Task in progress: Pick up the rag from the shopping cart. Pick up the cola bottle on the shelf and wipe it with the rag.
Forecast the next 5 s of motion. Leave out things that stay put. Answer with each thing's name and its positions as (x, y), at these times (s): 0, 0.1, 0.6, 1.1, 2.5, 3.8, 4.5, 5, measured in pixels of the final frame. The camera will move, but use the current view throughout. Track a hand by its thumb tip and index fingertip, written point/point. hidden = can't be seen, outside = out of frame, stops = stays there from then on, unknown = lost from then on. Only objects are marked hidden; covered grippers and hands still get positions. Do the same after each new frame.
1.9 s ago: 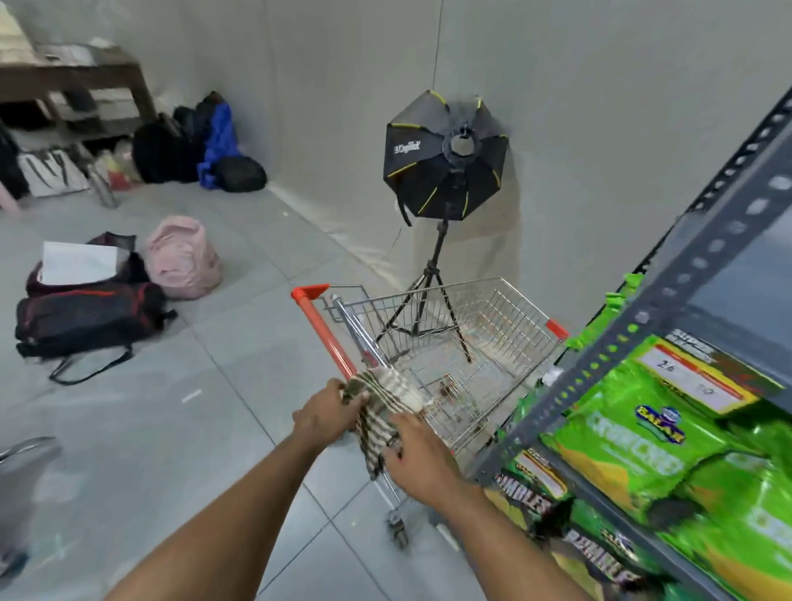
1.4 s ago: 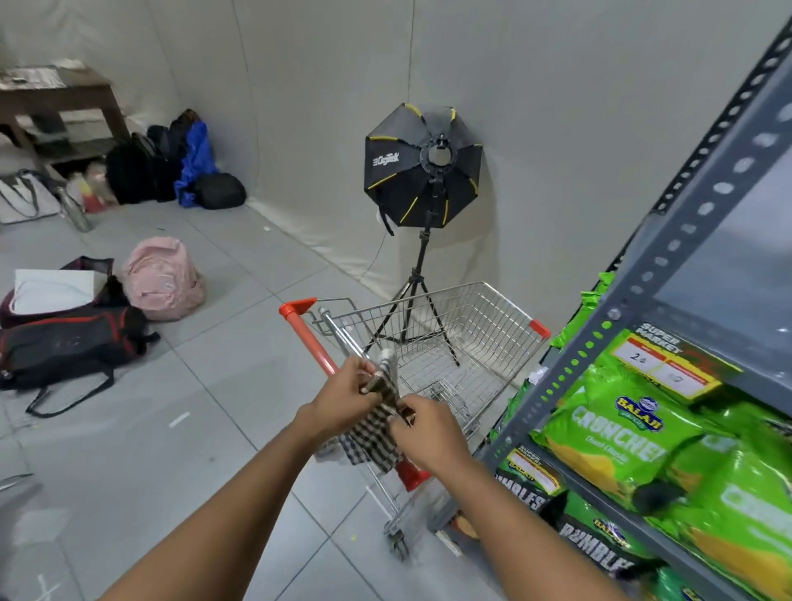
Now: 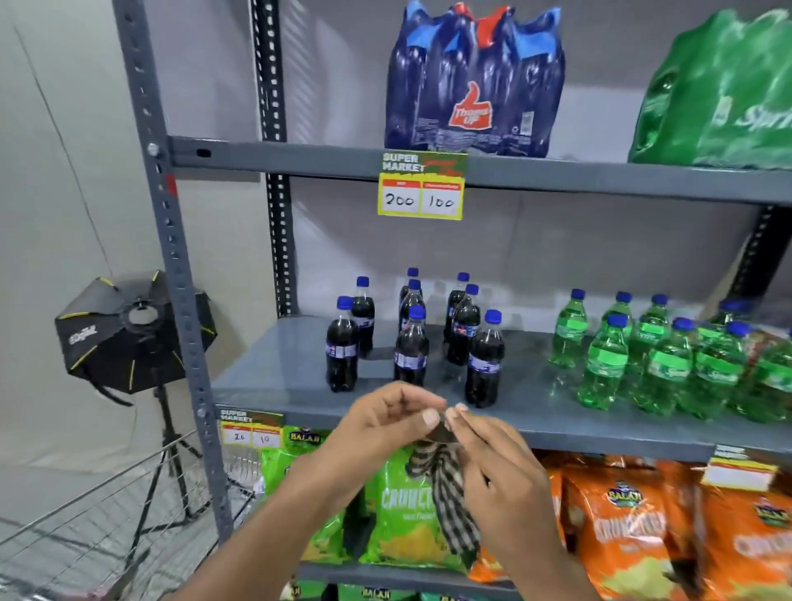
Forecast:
checkered rag: (448, 489) (469, 491) (547, 515) (508, 477) (434, 335) (461, 365) (431, 381) (425, 497)
small cola bottle with blue cap: (412, 351) (412, 351) (413, 356) (417, 358) (413, 360) (414, 345) (408, 350) (382, 365)
left hand: (435, 417)/(439, 409) (429, 380)/(434, 373) (431, 302)/(435, 300) (430, 317)/(443, 322) (418, 269)/(445, 294) (422, 266)/(433, 286) (404, 262)/(422, 285) (379, 270)/(400, 291)
right hand: (468, 444)/(457, 415) (485, 446)/(471, 417) (568, 477)/(554, 434) (531, 446)/(514, 401) (428, 330)/(411, 322) (418, 365)/(409, 359) (420, 361)/(401, 335) (435, 432)/(406, 403)

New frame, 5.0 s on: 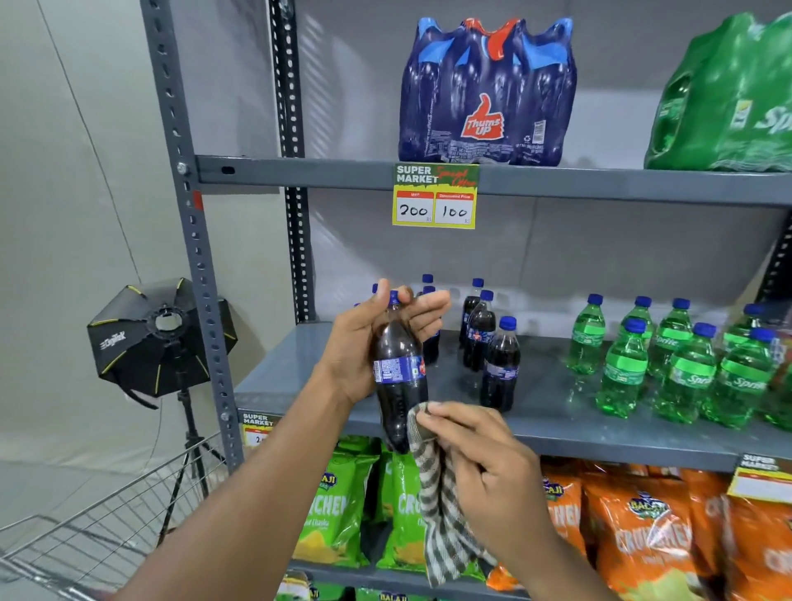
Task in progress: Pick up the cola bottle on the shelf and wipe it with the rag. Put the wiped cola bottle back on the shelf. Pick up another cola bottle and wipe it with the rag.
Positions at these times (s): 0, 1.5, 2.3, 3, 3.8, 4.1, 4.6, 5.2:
checkered rag: (442, 502) (450, 361) (486, 489) (541, 503) (545, 503) (568, 509) (578, 508) (573, 445)
small cola bottle with blue cap: (398, 372) (424, 363) (412, 349) (426, 359) (433, 353) stops
small cola bottle with blue cap: (501, 366) (501, 366) (501, 366) (501, 366) (501, 366) (501, 366) (527, 356) (554, 348)
left hand: (395, 280)/(415, 299) (428, 274)/(441, 295) (415, 284)/(425, 298) (438, 310)/(444, 323) (527, 304)/(522, 283) (530, 317)/(507, 303) (524, 324)/(526, 328) (530, 305)/(541, 317)
right hand: (451, 438)/(422, 409) (441, 354)/(419, 356) (502, 463)/(459, 430) (556, 473)/(518, 431) (562, 466)/(525, 429) (579, 471)/(543, 433) (586, 474)/(555, 434) (588, 404)/(566, 371)

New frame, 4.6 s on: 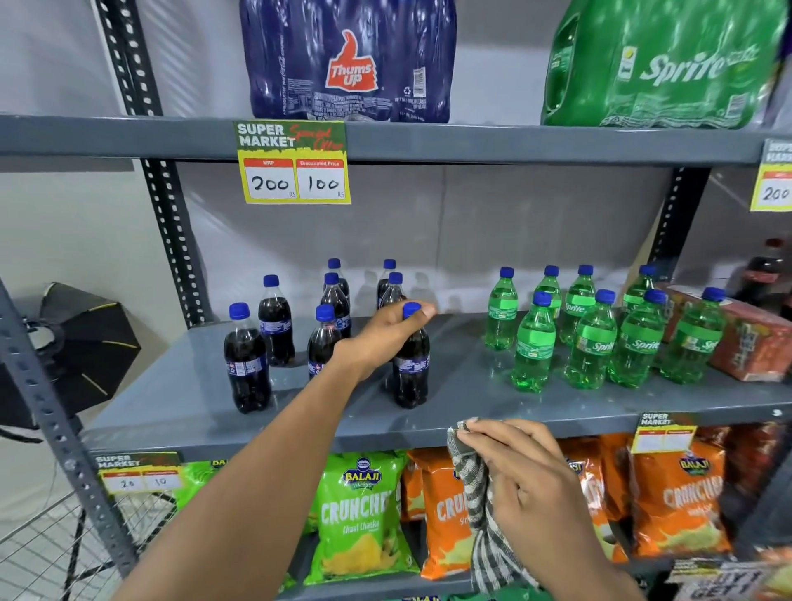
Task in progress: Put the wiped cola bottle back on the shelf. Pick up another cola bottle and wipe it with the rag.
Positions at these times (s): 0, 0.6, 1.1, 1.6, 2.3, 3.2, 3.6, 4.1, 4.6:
checkered rag: (485, 514) (476, 447) (425, 384) (424, 389) (425, 380) (463, 492) (481, 446) (438, 450) (488, 427)
small cola bottle with blue cap: (411, 358) (421, 356) (422, 380) (411, 384) (407, 380) (379, 408) (417, 467) (434, 445) (419, 417)
left hand: (430, 309)/(435, 312) (429, 289)/(444, 301) (429, 268)/(464, 291) (423, 264)/(457, 284) (427, 271)/(455, 293) (400, 248)/(432, 274) (440, 269)/(467, 297) (449, 283)/(477, 311) (433, 271)/(462, 299)
right hand: (494, 470)/(459, 435) (491, 397)/(465, 364) (446, 371)/(412, 355) (440, 380)/(412, 362) (431, 388)/(409, 373) (468, 405)/(448, 373) (480, 366)/(464, 334) (458, 414)/(431, 382) (443, 439)/(417, 443)

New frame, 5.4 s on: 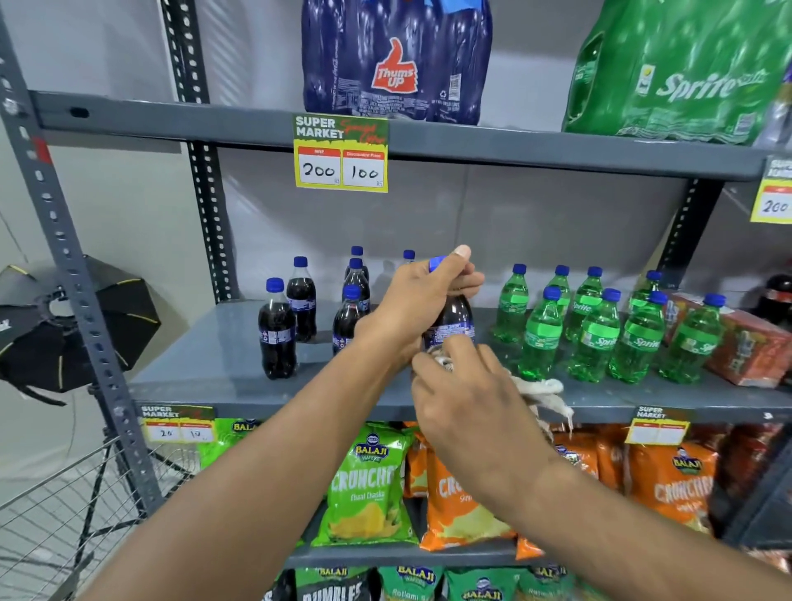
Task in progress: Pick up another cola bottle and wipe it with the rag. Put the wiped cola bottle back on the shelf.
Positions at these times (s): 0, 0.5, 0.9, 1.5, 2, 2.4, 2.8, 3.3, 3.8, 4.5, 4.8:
checkered rag: (495, 387) (462, 394) (466, 429) (489, 400) (485, 425) (470, 507) (467, 495) (486, 465) (531, 490) (538, 497) (533, 487)
small cola bottle with blue cap: (449, 330) (426, 339) (426, 357) (442, 359) (441, 366) (423, 354) (435, 354) (443, 346) (433, 330) (427, 342) (426, 343)
left hand: (465, 251)/(473, 277) (431, 237)/(455, 260) (444, 251)/(459, 277) (458, 276)/(478, 299) (453, 265)/(477, 289) (427, 259)/(445, 283) (441, 257)/(462, 282) (440, 260)/(455, 282) (456, 271)/(463, 284) (456, 290)/(451, 294) (469, 310)/(461, 303)
right hand: (458, 388)/(440, 400) (472, 329)/(447, 305) (473, 357)/(454, 326) (451, 413)/(429, 410) (484, 360)/(475, 329) (474, 435)/(467, 405) (481, 434)/(470, 406) (503, 441)/(480, 418) (551, 457)/(529, 433) (551, 458)/(529, 431) (546, 437)/(533, 410)

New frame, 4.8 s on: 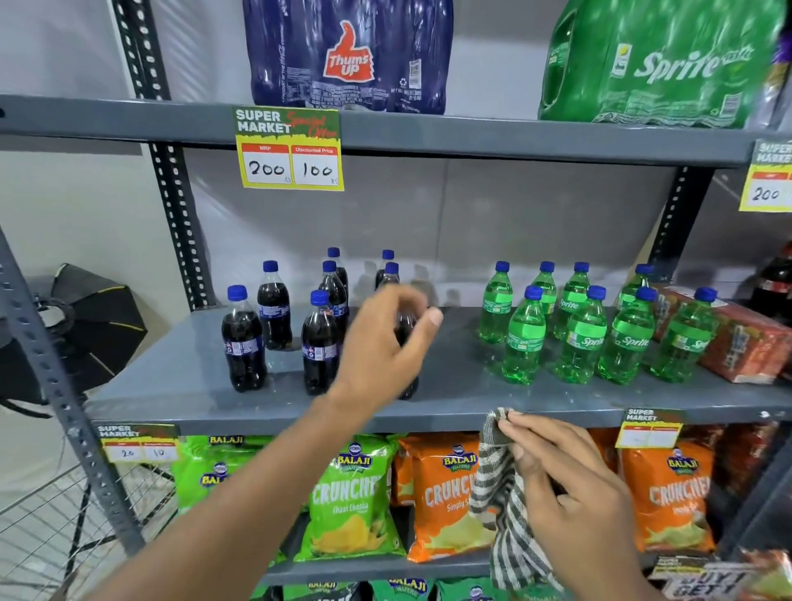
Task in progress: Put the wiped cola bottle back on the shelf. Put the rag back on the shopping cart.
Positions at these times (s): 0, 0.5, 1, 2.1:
checkered rag: (507, 508) (390, 527) outside outside
left hand: (437, 315)/(430, 307) (361, 457)/(370, 441) outside/(57, 566) outside
right hand: (523, 451)/(507, 423) (397, 476)/(397, 446) (189, 566)/(166, 559) outside

